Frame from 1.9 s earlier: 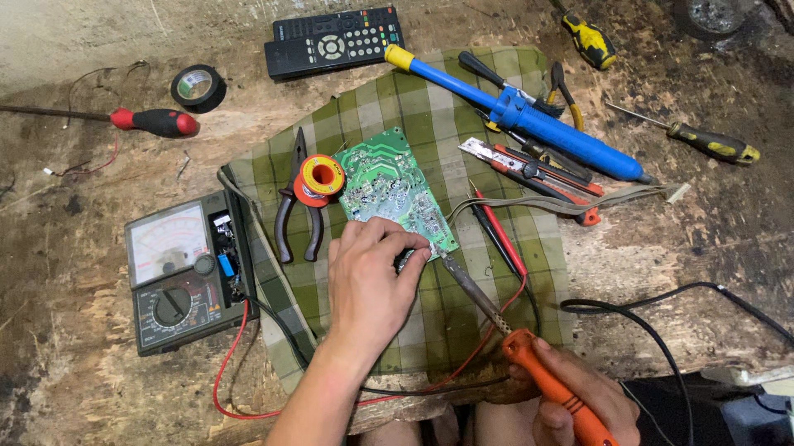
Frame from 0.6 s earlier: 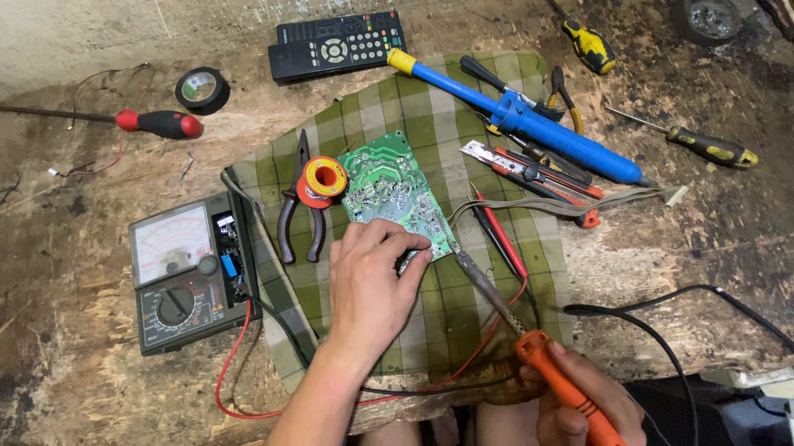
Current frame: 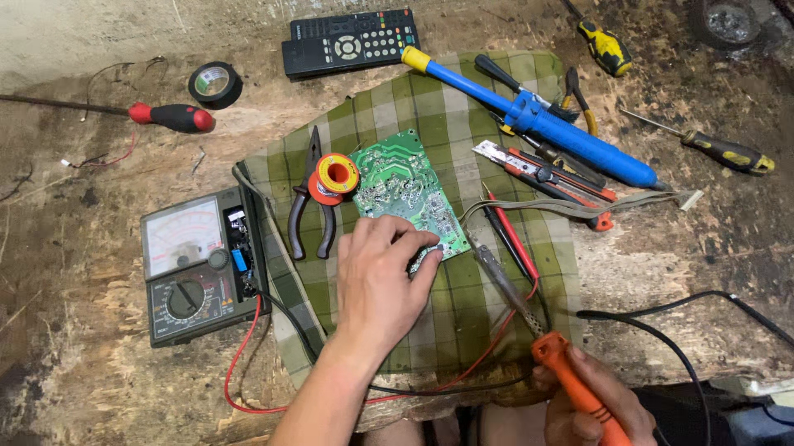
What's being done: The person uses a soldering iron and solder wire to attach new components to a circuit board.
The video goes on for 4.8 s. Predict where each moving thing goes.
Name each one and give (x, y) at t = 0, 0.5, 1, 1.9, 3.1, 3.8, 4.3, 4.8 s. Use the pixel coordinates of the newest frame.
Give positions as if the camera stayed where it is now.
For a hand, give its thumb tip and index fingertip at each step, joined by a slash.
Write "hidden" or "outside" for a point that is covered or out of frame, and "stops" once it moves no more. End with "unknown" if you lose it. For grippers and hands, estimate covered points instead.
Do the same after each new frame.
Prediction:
orange soldering iron: (553, 354) (555, 354) (563, 351) (462, 196) (443, 203) (472, 194) (526, 184) (586, 233)
orange spool of solder wire: (334, 178) (334, 178) (334, 178) (334, 178) (334, 178) (338, 176) (431, 241) (385, 247)
left hand: (439, 251)/(436, 242) (441, 249)/(436, 248) (438, 250)/(435, 237) (360, 201)/(377, 198) (361, 197)/(373, 195) (341, 187)/(325, 154) (421, 265)/(441, 211) (422, 242)/(415, 213)
right hand: (596, 409)/(586, 351) (591, 413)/(576, 353) (597, 431)/(598, 357) (444, 244)/(441, 223) (444, 244)/(423, 226) (450, 248)/(459, 227) (496, 225)/(514, 222) (571, 247)/(552, 234)

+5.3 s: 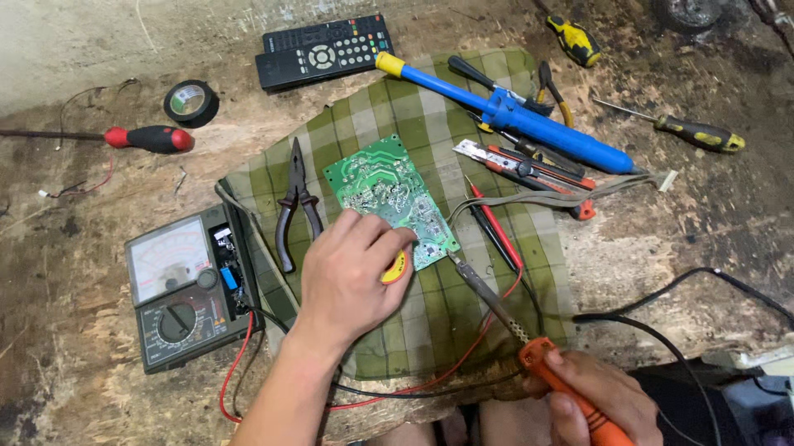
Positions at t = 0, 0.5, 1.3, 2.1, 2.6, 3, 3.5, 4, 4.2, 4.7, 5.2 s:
orange soldering iron: (541, 359) (524, 348) (521, 348) (522, 351) (520, 349) (525, 353) (544, 359) (576, 328) (575, 320) (572, 314) (473, 178)
orange spool of solder wire: (395, 265) (399, 266) (364, 239) (254, 223) stops
green circuit board: (387, 198) (387, 198) (387, 198) (387, 198) (387, 198) (387, 198) (387, 198) (387, 198) (387, 198) (387, 198) (385, 215)
left hand: (409, 244)/(407, 239) (410, 251)/(405, 244) (385, 220)/(374, 222) (428, 253)/(422, 248) (429, 251)/(421, 249) (428, 250)/(421, 251) (428, 248)/(421, 250) (413, 254)/(412, 242) (415, 253)/(415, 244) (428, 250)/(421, 239) (405, 283)/(388, 213)
right hand: (565, 389)/(559, 359) (538, 380)/(538, 347) (537, 381)/(533, 347) (542, 380)/(538, 348) (540, 379)/(534, 346) (548, 388)/(543, 353) (568, 394)/(566, 359) (567, 377)/(580, 348) (559, 365)/(572, 341) (553, 362)/(569, 335) (452, 249)/(453, 198)

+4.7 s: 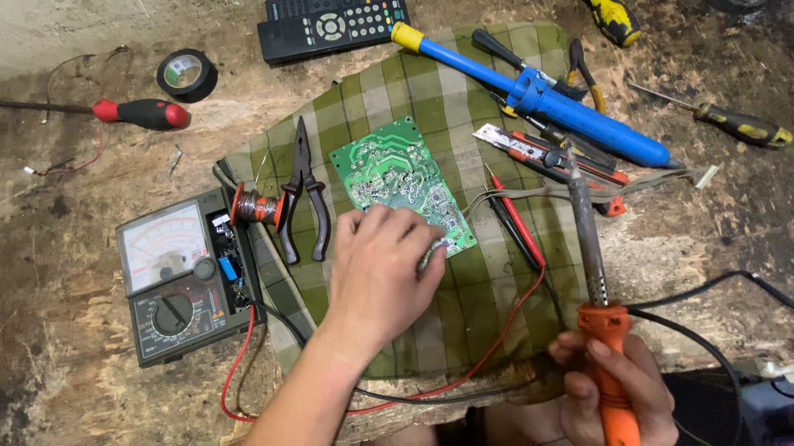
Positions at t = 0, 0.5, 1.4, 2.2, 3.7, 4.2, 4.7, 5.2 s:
orange soldering iron: (604, 323) (497, 168) (461, 167) (464, 162) (598, 304) (601, 304) (598, 303) (611, 300)
green circuit board: (399, 186) (400, 206) (384, 195) (380, 196) (415, 185) (422, 183) stops
left hand: (445, 246)/(438, 233) (419, 280)/(402, 204) (433, 268)/(390, 209) (434, 269)/(391, 208) (460, 225)/(451, 227) stops
right hand: (582, 375)/(599, 344) (469, 244)/(474, 191) (473, 218)/(449, 193) (458, 214)/(446, 185) (642, 337)/(592, 292) (646, 337)/(594, 291) (641, 340)/(594, 294) (669, 338)/(615, 286)

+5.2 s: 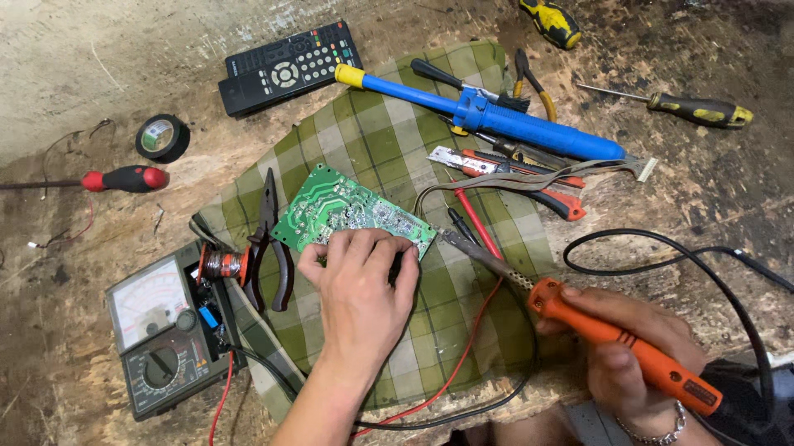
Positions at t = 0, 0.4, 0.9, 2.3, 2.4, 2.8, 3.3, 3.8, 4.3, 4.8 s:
orange soldering iron: (563, 308) (581, 263) (430, 179) (509, 146) (505, 147) (437, 207) (440, 177) (462, 160) (442, 173) (536, 214)
orange spool of solder wire: (223, 264) (223, 264) (223, 264) (233, 267) (229, 268) (404, 307) (310, 248) (333, 233) (318, 232) (328, 248)
green circuit board: (352, 219) (340, 226) (327, 247) (336, 261) stops
left hand: (412, 246)/(409, 249) (367, 249)/(379, 234) (353, 241)/(298, 193) (255, 258)/(204, 237) (248, 254)/(208, 232) (410, 282)/(423, 275) (344, 251)/(300, 208) (354, 234)/(319, 183) (338, 228)/(316, 204) (340, 253)/(340, 236)
right hand: (616, 345)/(571, 292) (582, 340)/(579, 282) (422, 245)/(415, 198) (481, 227)/(495, 175) (477, 227)/(489, 180) (439, 260)/(431, 240) (429, 240)/(426, 201) (436, 231)/(443, 187) (421, 258)/(428, 197) (558, 210)/(541, 199)

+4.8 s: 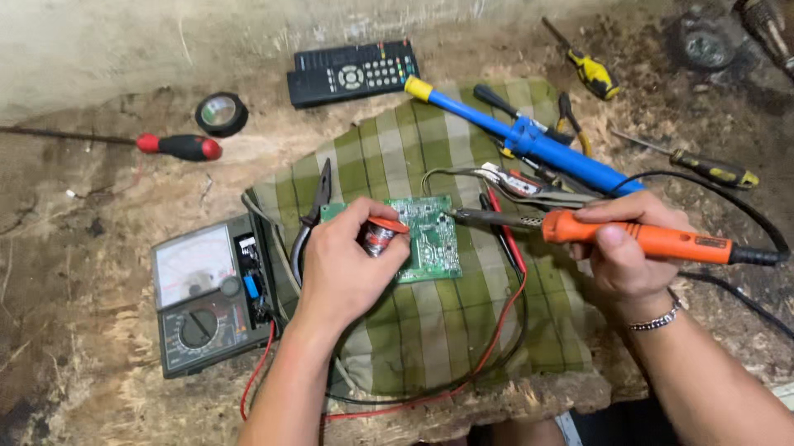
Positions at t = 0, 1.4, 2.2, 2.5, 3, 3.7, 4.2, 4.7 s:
orange soldering iron: (581, 229) (574, 243) (581, 237) (583, 241) (582, 239) (577, 247) (573, 253) (582, 247)
orange spool of solder wire: (383, 235) (397, 240) (391, 233) (399, 238) stops
left hand: (397, 241)/(398, 226) (409, 241)/(405, 226) (406, 232)/(401, 215) (411, 240)/(407, 222) (419, 243)/(413, 223) (420, 242)/(413, 221) stops
right hand: (606, 226)/(584, 218) (592, 238)/(579, 230) (601, 237)/(584, 223) (604, 240)/(588, 227) (601, 237)/(583, 227) (591, 247)/(577, 235) (584, 256)/(571, 247) (605, 250)/(586, 240)

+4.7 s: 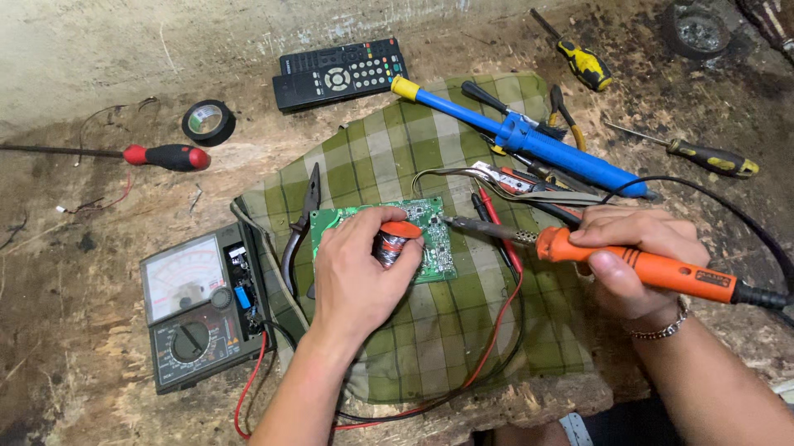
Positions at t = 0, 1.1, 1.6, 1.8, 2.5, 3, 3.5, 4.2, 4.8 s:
orange soldering iron: (574, 249) outside outside outside outside outside hidden hidden hidden
orange spool of solder wire: (396, 243) (353, 223) (282, 220) (251, 210) stops
green circuit board: (397, 238) (397, 238) (397, 238) (397, 238) (376, 239) (370, 222) (360, 214) stops
red multimeter probe: (500, 227) (500, 227) (500, 227) (500, 227) (496, 242) (487, 260) (456, 202) (459, 249) (456, 255)
black multimeter probe: (491, 228) (491, 228) (491, 228) (491, 228) (491, 228) (491, 228) (379, 212) (353, 237) (353, 256)
left hand: (413, 242)/(404, 221) (371, 232)/(344, 189) (305, 215)/(247, 179) (444, 251)/(395, 213) (333, 278)/(353, 206) (407, 294)/(377, 194) (406, 240)/(397, 199) (356, 233)/(369, 228) (365, 261)/(366, 256)
right hand: (599, 251)/(580, 240) outside (565, 131)/(551, 102) (488, 214)/(506, 195) (512, 234)/(474, 229) (469, 267)/(459, 250) (418, 212)/(400, 183) (410, 257)/(415, 263) (408, 256)/(408, 265)

